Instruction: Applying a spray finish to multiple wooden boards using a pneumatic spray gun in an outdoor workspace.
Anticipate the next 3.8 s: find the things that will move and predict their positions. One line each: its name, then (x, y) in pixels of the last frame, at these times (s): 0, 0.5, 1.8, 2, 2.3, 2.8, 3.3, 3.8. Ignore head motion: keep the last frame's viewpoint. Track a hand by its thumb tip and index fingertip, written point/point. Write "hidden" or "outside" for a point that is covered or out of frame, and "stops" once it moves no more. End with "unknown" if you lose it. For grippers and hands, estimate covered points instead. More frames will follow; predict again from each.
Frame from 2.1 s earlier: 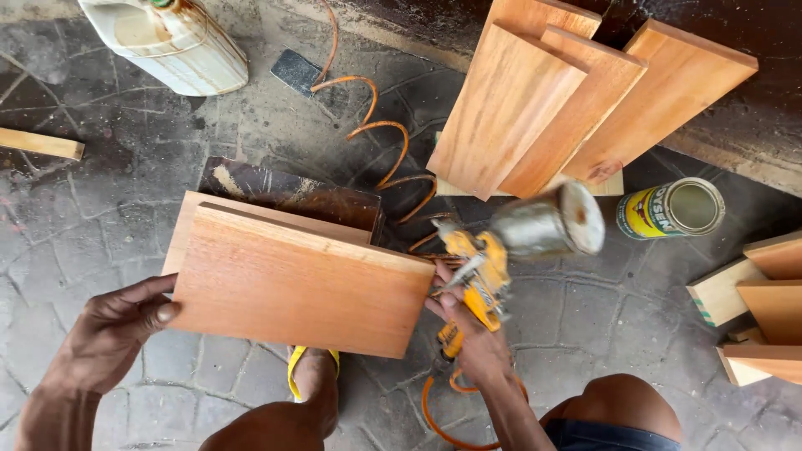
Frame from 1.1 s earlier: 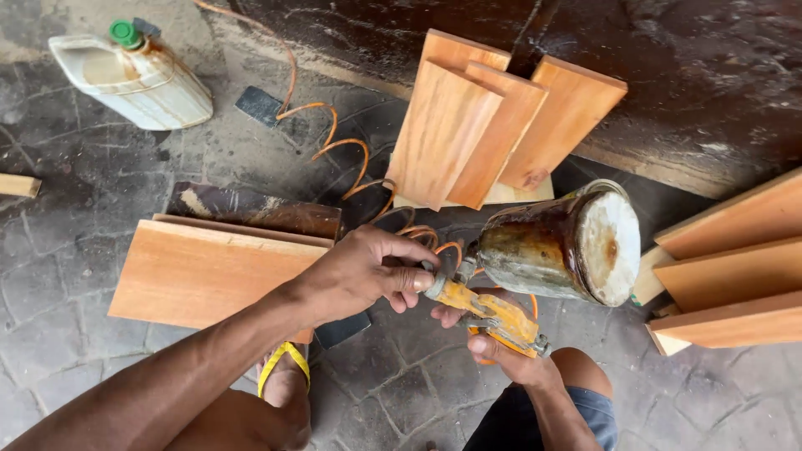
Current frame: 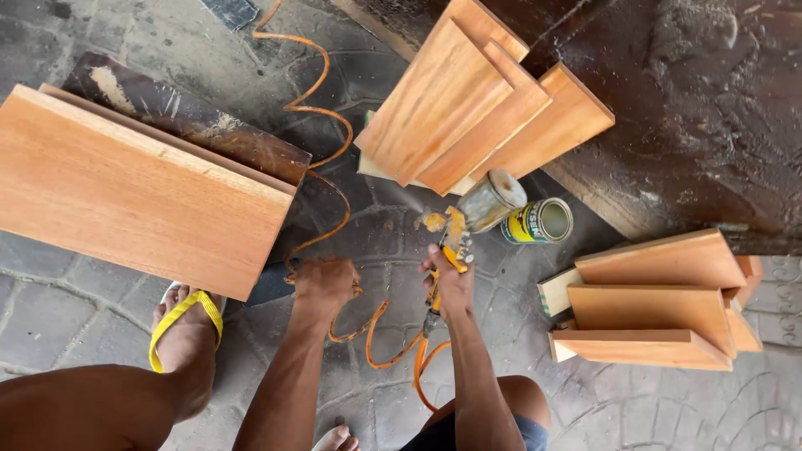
yellow spray gun with metal cup: (457, 232) (495, 193) (394, 231) (432, 241) (568, 229) (532, 277) (419, 298) (355, 383)
orange coiled air hose: (320, 238) (329, 214) (334, 198) (336, 186) (330, 183) (344, 204) (353, 234) (372, 271)
left hand: (349, 281)/(355, 278) (343, 276)/(352, 279) (357, 290)/(355, 286) (360, 282)/(358, 270) (383, 268)/(381, 243) (392, 248)/(396, 223) (237, 332)/(246, 313) (294, 373)/(304, 367)
right hand: (434, 241)/(430, 256) (463, 205)/(453, 219) (369, 245)/(357, 255) (403, 247)/(394, 257) (515, 228)/(519, 217) (514, 307)/(499, 281) (411, 339)/(395, 317) (350, 417)/(327, 387)

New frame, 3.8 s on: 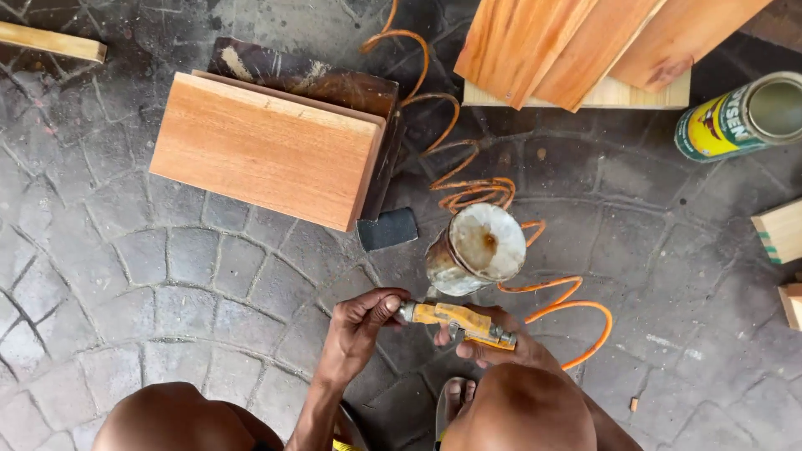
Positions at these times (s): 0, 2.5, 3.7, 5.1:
yellow spray gun with metal cup: (464, 313) hidden (264, 292) (444, 6)
orange coiled air hose: (474, 190) hidden (101, 109) (404, 210)
reddish wooden board: (266, 150) (240, 122) (173, 162) (235, 122)
left hand: (396, 296)/(409, 294) (204, 122)/(211, 93) (234, 243)/(241, 254) (102, 142)/(100, 133)

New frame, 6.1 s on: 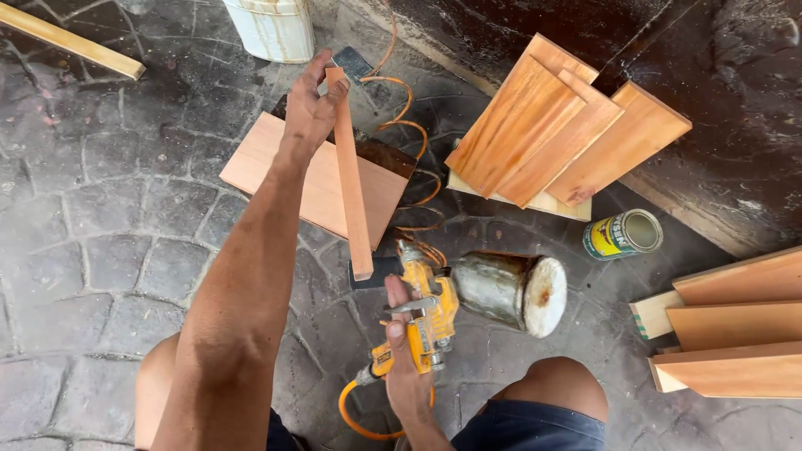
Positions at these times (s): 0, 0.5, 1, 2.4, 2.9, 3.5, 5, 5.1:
yellow spray gun with metal cup: (439, 301) (471, 120) (392, 30) (370, 299) (470, 286) (398, 340) (420, 263) (354, 284)
orange coiled air hose: (420, 207) (462, 257) (431, 226) (364, 226) (393, 234) (383, 237) (381, 264) (372, 292)
reddish wooden board: (351, 175) (361, 178) (353, 173) (328, 175) stops
left hand: (344, 78)/(331, 47) (345, 277)/(311, 243) (371, 281)/(332, 240) (197, 191)/(199, 160) (63, 201)/(75, 186) (23, 195)/(41, 180) (90, 193)/(89, 215) (99, 199)/(93, 224)
right hand: (395, 327)/(406, 303) (432, 154)/(427, 128) (369, 67)/(373, 53) (341, 326)/(340, 308) (425, 300)/(456, 294) (369, 364)/(379, 345) (391, 293)/(402, 289) (334, 322)/(338, 330)

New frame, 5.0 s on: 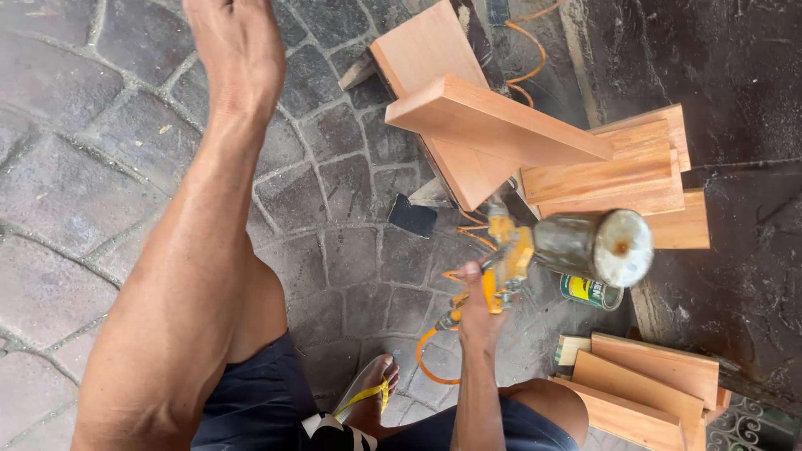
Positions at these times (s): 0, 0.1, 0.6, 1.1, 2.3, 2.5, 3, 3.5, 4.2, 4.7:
yellow spray gun with metal cup: (516, 253) (462, 243) (453, 291) (433, 290) (332, 199) (390, 230) (653, 378) (662, 208) (664, 221) (656, 328)
orange coiled air hose: (474, 232) (479, 261) (476, 201) (549, 203) (378, 162) (330, 177) (411, 218) (512, 234) (548, 240) (535, 223)
reddish wooden board: (489, 125) (489, 125) (489, 125) (489, 125) (489, 125) (489, 125) (509, 137) (493, 143) (610, 101) (647, 207)
left hand: outside/(259, 1) outside/(266, 19) (411, 227)/(394, 237) (344, 196)/(416, 194) (285, 72)/(299, 88) (301, 84)/(308, 92) (426, 63)/(392, 78) (432, 94)/(389, 84) (692, 16)/outside (775, 187)/(715, 123)
right hand: (471, 263)/(481, 264) (422, 267)/(420, 275) (401, 310)/(398, 284) (397, 300)/(382, 280) (286, 196)/(283, 205) (336, 192)/(347, 189) (581, 321)/(610, 313) (605, 200)/(623, 190) (624, 209)/(648, 196) (631, 300)/(639, 298)

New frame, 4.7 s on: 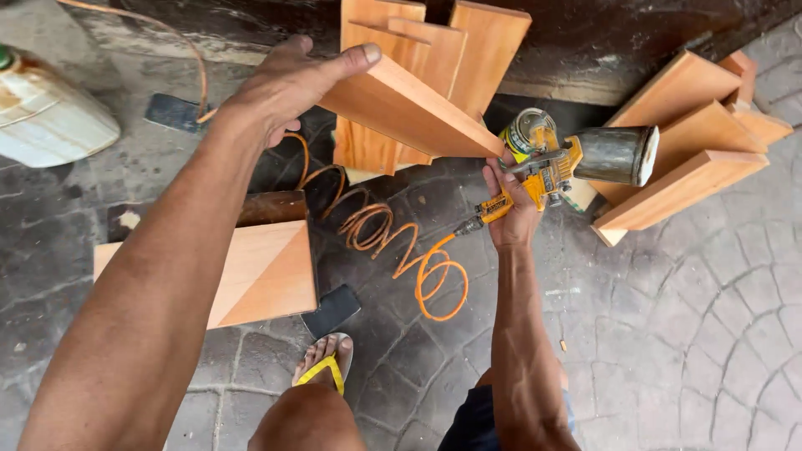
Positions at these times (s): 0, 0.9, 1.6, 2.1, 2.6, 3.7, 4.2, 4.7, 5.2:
yellow spray gun with metal cup: (554, 163) (528, 209) (574, 246) (507, 231) (514, 227) (467, 254) (470, 255) (474, 276) (395, 313)
orange coiled air hose: (370, 228) (378, 246) (420, 251) (383, 226) (401, 247) (372, 253) (380, 250) (359, 239) (333, 243)
reddish wooden board: (407, 110) (484, 150) (488, 135) hidden hidden (487, 148) (476, 152) (464, 156) (461, 140)
left hand: (376, 50)/(305, 40) (529, 114)/(485, 101) (489, 93)/(498, 88) unknown
right hand: (506, 173)/(514, 157) (496, 206)/(502, 204) (531, 249)/(553, 234) (471, 231)/(490, 220) (470, 225)/(502, 217) (441, 257)/(442, 253) (442, 263)/(452, 252) (441, 294)/(437, 280) (392, 348)/(378, 330)

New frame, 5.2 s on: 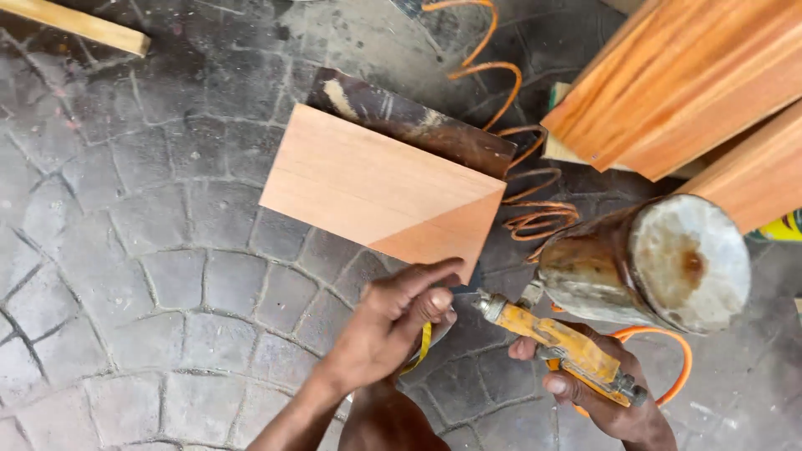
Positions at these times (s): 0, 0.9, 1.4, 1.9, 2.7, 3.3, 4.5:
yellow spray gun with metal cup: (570, 341) (349, 211) (529, 302) (431, 305) (479, 380) (304, 325) (589, 213)
orange coiled air hose: (539, 215) (414, 333) (435, 306) (370, 297) (434, 308) (414, 324) (619, 324)
left hand: (443, 292)/(460, 263) (208, 131)/(214, 94) (196, 115)/(187, 91) (179, 113)/(161, 86) (201, 122)/(189, 85) (191, 120)/(216, 106) (270, 167)/(242, 159)
right hand: (549, 380)/(532, 342) (320, 258)/(310, 267) (478, 294)/(476, 307) (391, 321)/(396, 323) (428, 376)/(442, 378) (274, 343)/(291, 339) (550, 244)/(584, 208)

